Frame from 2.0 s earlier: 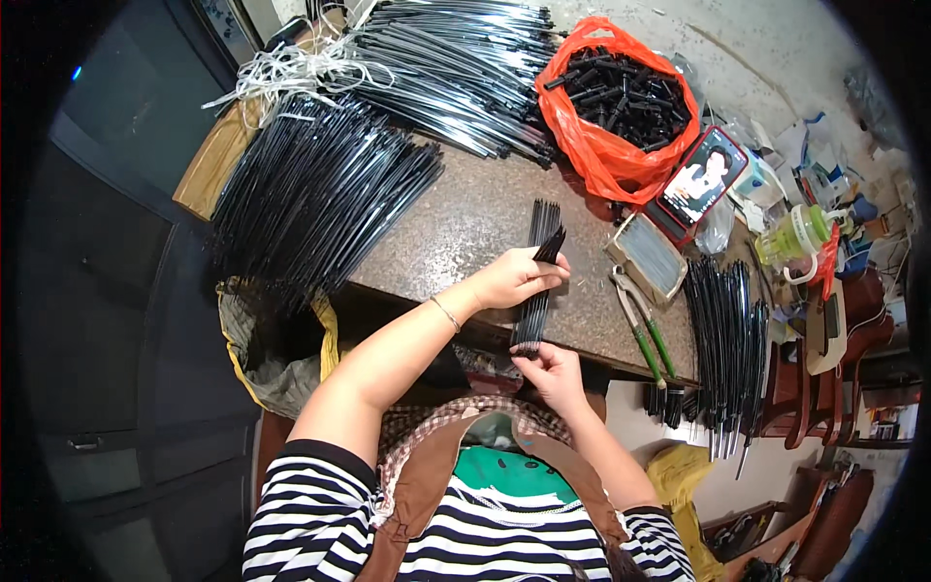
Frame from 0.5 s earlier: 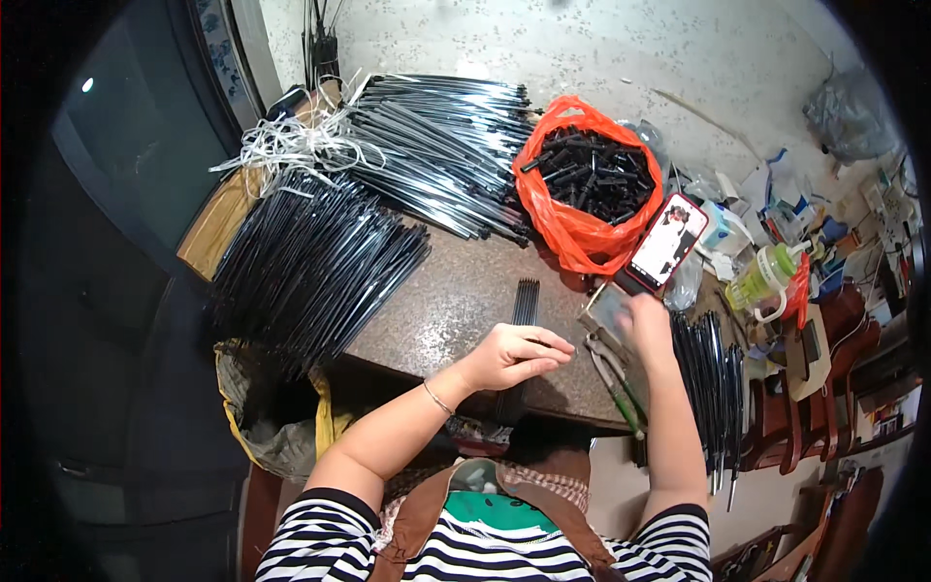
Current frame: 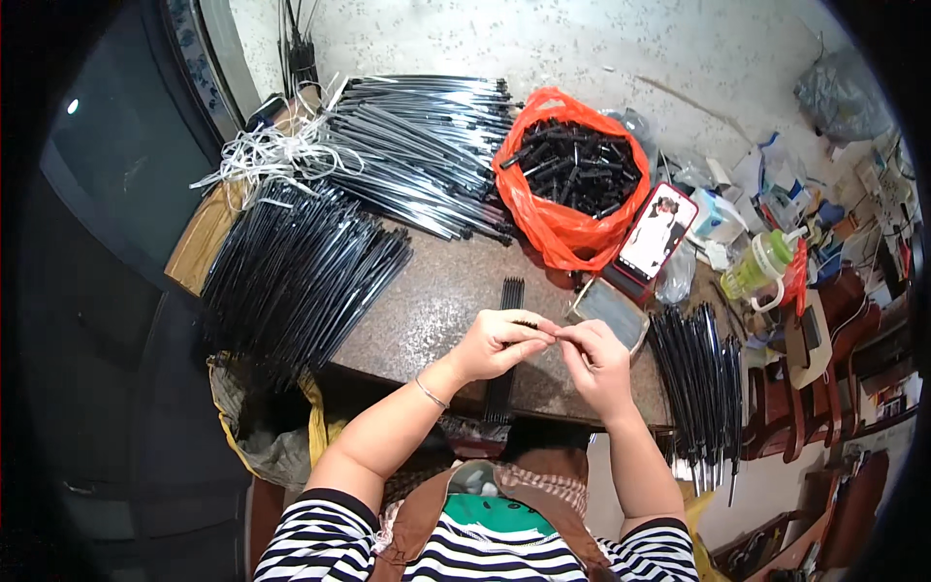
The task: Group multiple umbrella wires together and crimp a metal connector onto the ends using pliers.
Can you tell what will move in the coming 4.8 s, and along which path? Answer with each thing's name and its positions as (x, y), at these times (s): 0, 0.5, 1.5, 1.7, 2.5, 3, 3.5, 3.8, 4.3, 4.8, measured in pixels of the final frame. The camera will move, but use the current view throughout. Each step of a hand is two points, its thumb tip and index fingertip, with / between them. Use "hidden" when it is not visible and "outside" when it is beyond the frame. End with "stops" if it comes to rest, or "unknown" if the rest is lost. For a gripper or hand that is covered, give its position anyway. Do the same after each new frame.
bundle of black umbrella ribs: (506, 343) (502, 347) (504, 405) (508, 409) (475, 462) (465, 443) (463, 447) (457, 455) (450, 463) (472, 437)
thin silver binding wire: (498, 420) (494, 424) hidden hidden hidden (517, 367) (516, 371) (512, 380) (507, 390) (557, 386)
thin silver binding wire: (554, 335) (547, 341) (522, 462) (517, 481) (464, 518) (418, 514) (434, 518) (425, 521) (422, 523) hidden
left hand: (552, 357)/(560, 353) (550, 365)/(556, 359) (495, 503)/(556, 453) (491, 504)/(552, 477) (486, 501)/(512, 457) (486, 478)/(503, 436) (481, 462)/(503, 442) (476, 474)/(502, 445) (470, 488)/(500, 457) (492, 482)/(503, 468)

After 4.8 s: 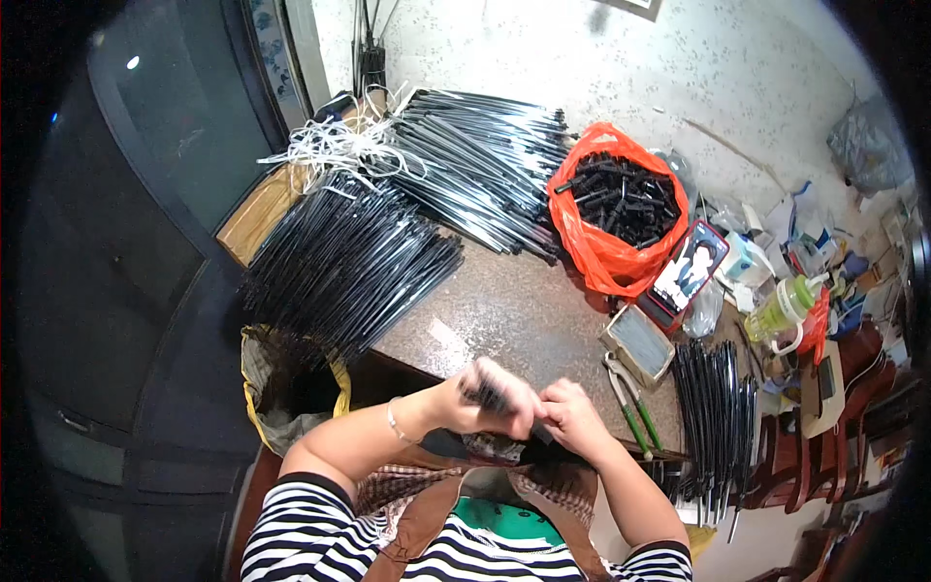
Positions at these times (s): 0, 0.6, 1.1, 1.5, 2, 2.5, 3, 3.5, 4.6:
bundle of black umbrella ribs: (509, 412) (646, 338) (681, 346) (615, 499) (609, 514) (681, 496) (673, 367) (665, 354) (498, 435)
metal umbrella shaft with black notch: hidden hidden (511, 144) (544, 492) (569, 520) (673, 476) (689, 333) (683, 315) (499, 427)
thin silver binding wire: (593, 366) (696, 335) (718, 295) (634, 446) (613, 455) (665, 439) (699, 261) hidden (521, 444)
left hand: (526, 447)/(538, 434) (551, 249)/(552, 241) (551, 160)/(542, 96) (583, 460)/(618, 375) (607, 502)/(618, 441) (696, 515)/(737, 417) (701, 326)/(711, 266) (728, 347)/(731, 273) (553, 458)/(532, 444)
right hand: (552, 425)/(546, 413) (714, 353)/(682, 316) (729, 343)/(718, 304) (687, 475)/(678, 392) (661, 494)/(663, 433) (734, 490)/(778, 395) (737, 374)/(743, 306) (697, 353)/(719, 311) (549, 479)/(560, 466)

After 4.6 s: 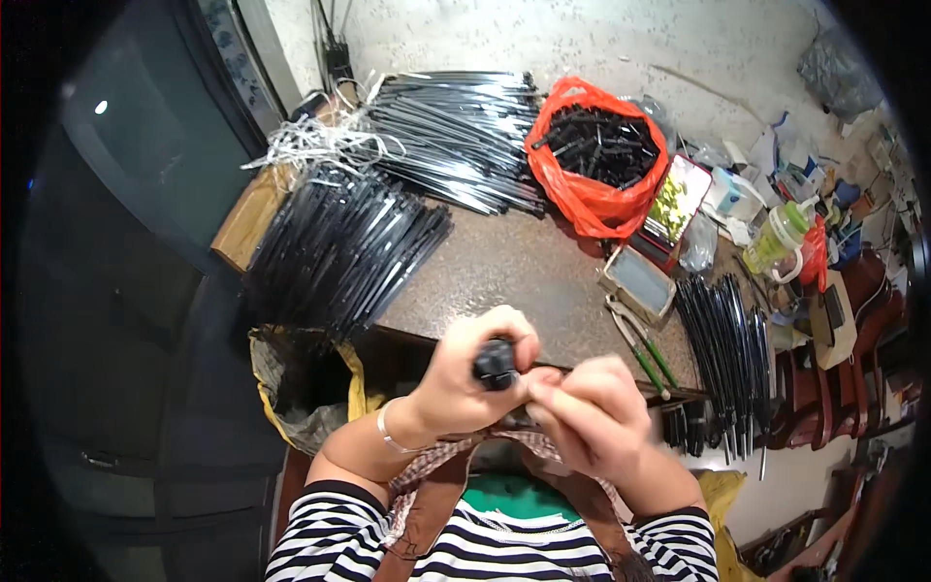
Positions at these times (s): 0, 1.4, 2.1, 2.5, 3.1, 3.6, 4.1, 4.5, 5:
bundle of black umbrella ribs: (495, 372) (451, 335) (444, 354) (434, 350) (431, 350) (459, 324) (463, 289) (636, 281) (692, 276)
metal umbrella shaft with black notch: (495, 364) (453, 323) (451, 338) (438, 336) (433, 335) (461, 310) (475, 298) (693, 271) (728, 274)
green-handled pliers: (637, 340) (546, 373) (551, 408) (532, 393) (545, 374) (591, 318) (621, 326) (629, 319) (629, 319)
thin silver binding wire: (519, 378) (487, 336) hidden hidden hidden hidden hidden hidden hidden
left hand: (555, 390)/(531, 376) (498, 353)/(484, 334) (489, 382)/(487, 339) (516, 415)/(489, 345) (523, 386)/(491, 332) (529, 344)/(516, 300) (409, 247)/(415, 218) (553, 244)/(555, 253) (551, 212)/(550, 207)
right hand: (555, 413)/(562, 395) (580, 438)/(578, 394) (550, 487)/(537, 456) (539, 461)/(531, 427) (524, 441)/(526, 428) (605, 381)/(612, 370) (630, 370)/(650, 347) (712, 282)/(708, 272) (695, 293)/(697, 277)

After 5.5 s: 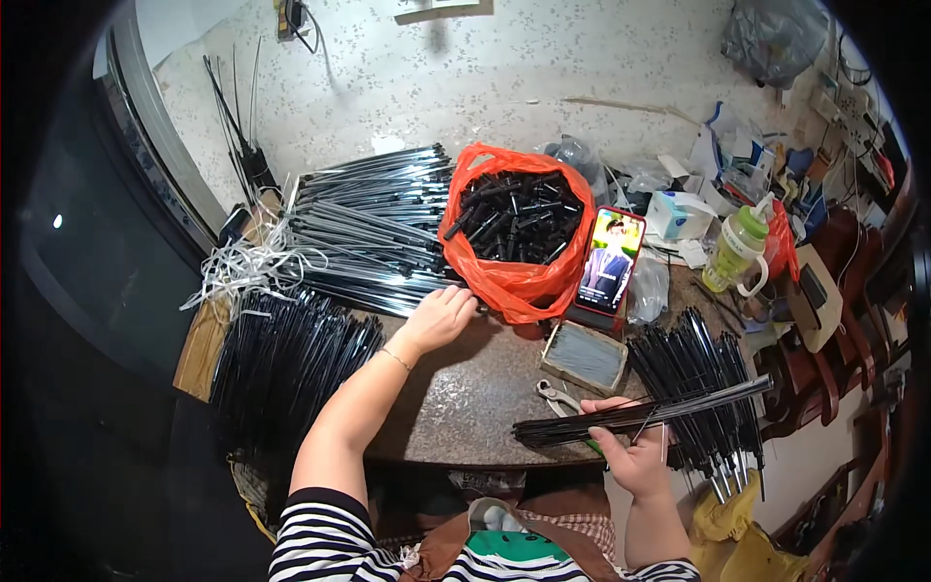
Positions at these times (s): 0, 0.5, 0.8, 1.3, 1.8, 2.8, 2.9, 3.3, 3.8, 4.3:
bundle of black umbrella ribs: (611, 422) (600, 428) (590, 440) (453, 506) (510, 464) (472, 517) (465, 520) (427, 544) (453, 518) (428, 525)
metal umbrella shaft with black notch: (652, 413) (641, 422) (632, 426) (471, 482) (563, 437) (494, 476) (485, 477) (438, 501) (487, 479) (430, 477)
black plastic umbrella runner: hidden hidden (492, 321) hidden hidden (388, 391) (374, 427) outside (376, 520) (412, 478)
thin silver binding wire: (655, 426) (636, 432) (645, 436) hidden hidden hidden hidden (400, 506) (436, 500) (472, 492)
metal umbrella shaft: (393, 285) (405, 285) (398, 299) (352, 381) stops
left hand: (476, 329)/(479, 317) (499, 330)/(502, 321) (497, 346)/(497, 341) (470, 530)/(463, 495) (479, 437)/(486, 374) (402, 431)/(464, 413) (371, 456)/(429, 455) (291, 562)/outside (407, 521)/(318, 462) (438, 521)/(394, 486)
right hand: (601, 446)/(605, 423) (582, 456)/(589, 427) (586, 461)/(602, 433) (487, 522)/(474, 507) (548, 472)/(556, 449) (496, 528)/(511, 521) (489, 530)/(503, 524) (446, 541)/(458, 536) (483, 505)/(509, 493) (462, 513)/(474, 496)

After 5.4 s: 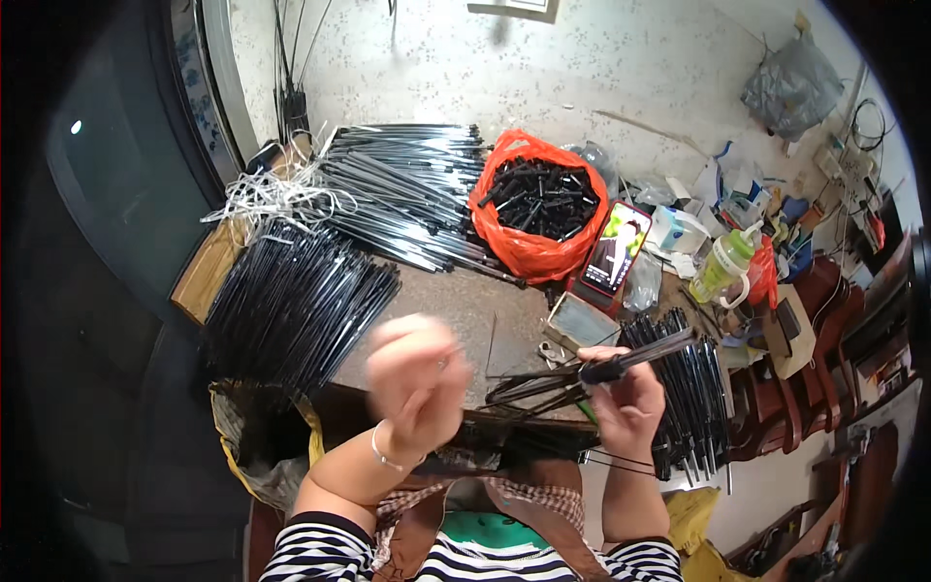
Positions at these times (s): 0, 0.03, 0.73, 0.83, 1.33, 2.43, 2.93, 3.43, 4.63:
bundle of black umbrella ribs: (545, 388) (544, 390) (517, 403) (515, 401) (508, 403) (497, 388) (486, 396) (496, 395) (402, 412)
metal umbrella shaft with black notch: (618, 364) (614, 367) (562, 368) (562, 367) (528, 345) (501, 342) (487, 373) (522, 400) (406, 373)
green-handled pliers: (570, 381) (570, 381) (570, 381) (570, 381) (570, 381) (570, 381) (570, 381) (570, 381) (497, 450)
black plastic umbrella runner: (601, 372) (594, 376) (543, 378) (541, 378) (518, 358) (498, 360) (487, 381) (501, 392) (403, 395)
thin silver binding wire: hidden hidden hidden hidden hidden (517, 368) (519, 371) hidden (440, 404)
left hand: (510, 398)/(499, 381) (525, 388)/(522, 373) (521, 396)/(522, 389) (523, 399)/(522, 388) (521, 398)/(531, 363) (528, 399)/(523, 361) (542, 418)/(535, 395) (542, 396)/(538, 345) (465, 487)/(477, 358)
right hand: (592, 398)/(604, 372) (591, 399)/(599, 376) (543, 409)/(563, 397) (544, 407)/(561, 394) (548, 390)/(558, 363) (529, 397)/(533, 388) (519, 401)/(535, 374) (534, 437)/(543, 420) (559, 501)/(544, 502)

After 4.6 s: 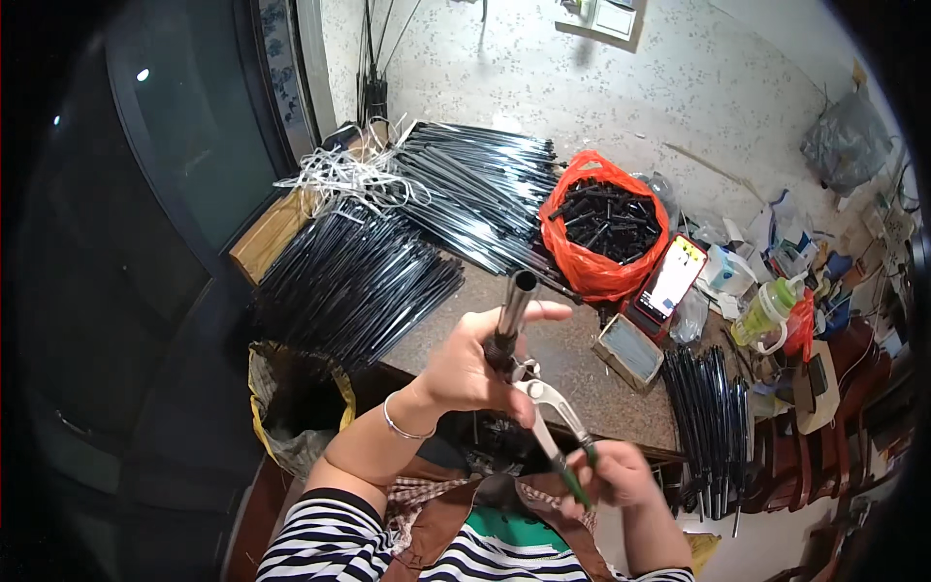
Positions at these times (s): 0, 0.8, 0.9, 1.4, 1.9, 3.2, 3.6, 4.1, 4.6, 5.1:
bundle of black umbrella ribs: (496, 364) (495, 358) (499, 366) (504, 357) (498, 359) (687, 383) (711, 390) hidden hidden hidden
metal umbrella shaft with black notch: (508, 327) (527, 329) (526, 335) (535, 332) (515, 323) (686, 407) (714, 408) hidden hidden hidden
green-handled pliers: (554, 426) (573, 405) (556, 439) (554, 419) (557, 408) (577, 374) stops
left hand: (546, 440)/(569, 327) (558, 434)/(556, 361) (554, 445)/(561, 375) (563, 427)/(555, 362) (564, 394)/(555, 361) (657, 533)/(692, 509) (504, 503)/(631, 518) (534, 477)/(607, 521) (477, 391)/(482, 397) (405, 308)/(400, 303)
right hand: (607, 478)/(593, 479) (587, 465)/(586, 438) (574, 496)/(561, 484) (558, 474)/(543, 444) (544, 457)/(547, 445) (698, 382)/(669, 376) (713, 407)/(731, 379) (740, 434)/(681, 406) (769, 526)/(765, 550) (563, 406)/(565, 385)

